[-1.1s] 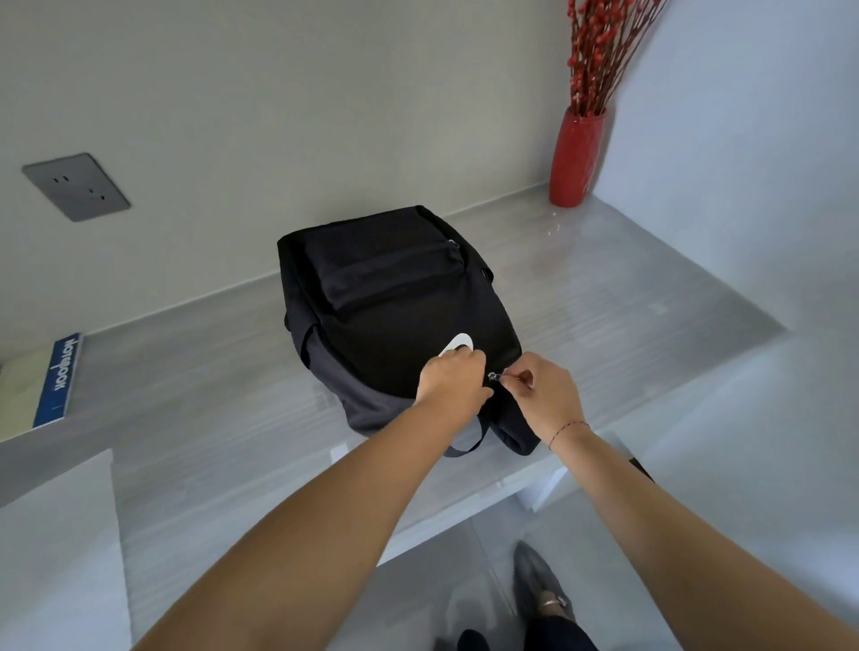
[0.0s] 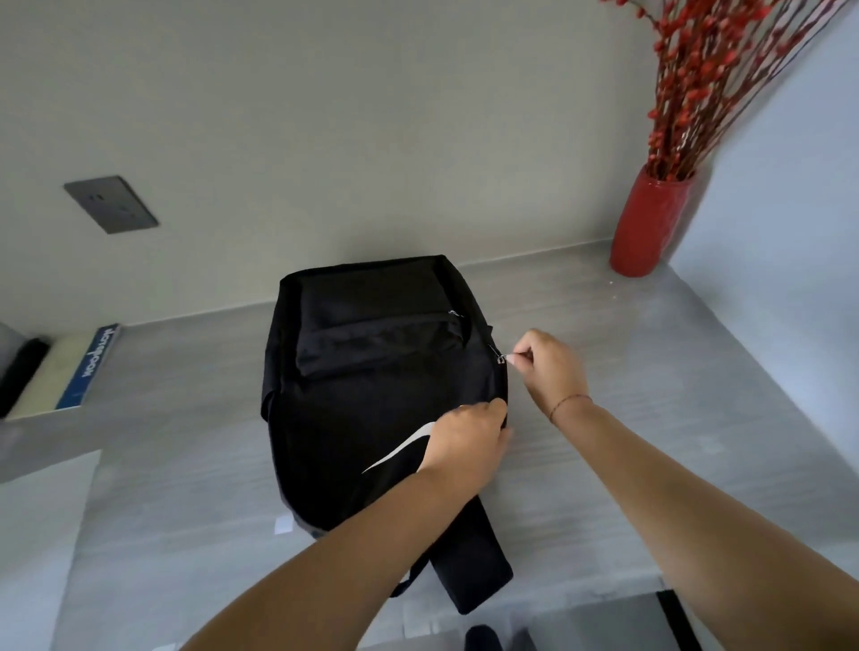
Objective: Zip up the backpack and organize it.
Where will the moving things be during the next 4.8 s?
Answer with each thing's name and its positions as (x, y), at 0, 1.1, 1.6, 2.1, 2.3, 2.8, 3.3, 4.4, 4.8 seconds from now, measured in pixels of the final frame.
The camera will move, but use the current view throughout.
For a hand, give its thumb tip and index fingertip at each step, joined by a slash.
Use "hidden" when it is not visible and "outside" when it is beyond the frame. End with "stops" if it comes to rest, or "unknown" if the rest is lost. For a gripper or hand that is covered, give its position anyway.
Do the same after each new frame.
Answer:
black Nike backpack: (383, 392) (273, 355) (267, 304) (352, 293) (410, 302) (423, 295) (344, 270) (327, 221) (352, 231)
left hand: (506, 418)/(490, 422) (151, 260)/(152, 270) (257, 131)/(260, 139) (322, 145)/(337, 120) (389, 202)/(336, 101) (346, 255)/(336, 243) (219, 180)/(221, 196) (242, 203)/(244, 213) (291, 255)/(267, 249)
right hand: (513, 353)/(522, 359) (355, 358)/(346, 360) (354, 242)/(373, 266) (397, 169)/(403, 181) (449, 169)/(450, 186) (496, 188)/(490, 204) (434, 241)/(457, 250) (403, 204)/(419, 204) (417, 211)/(435, 216)

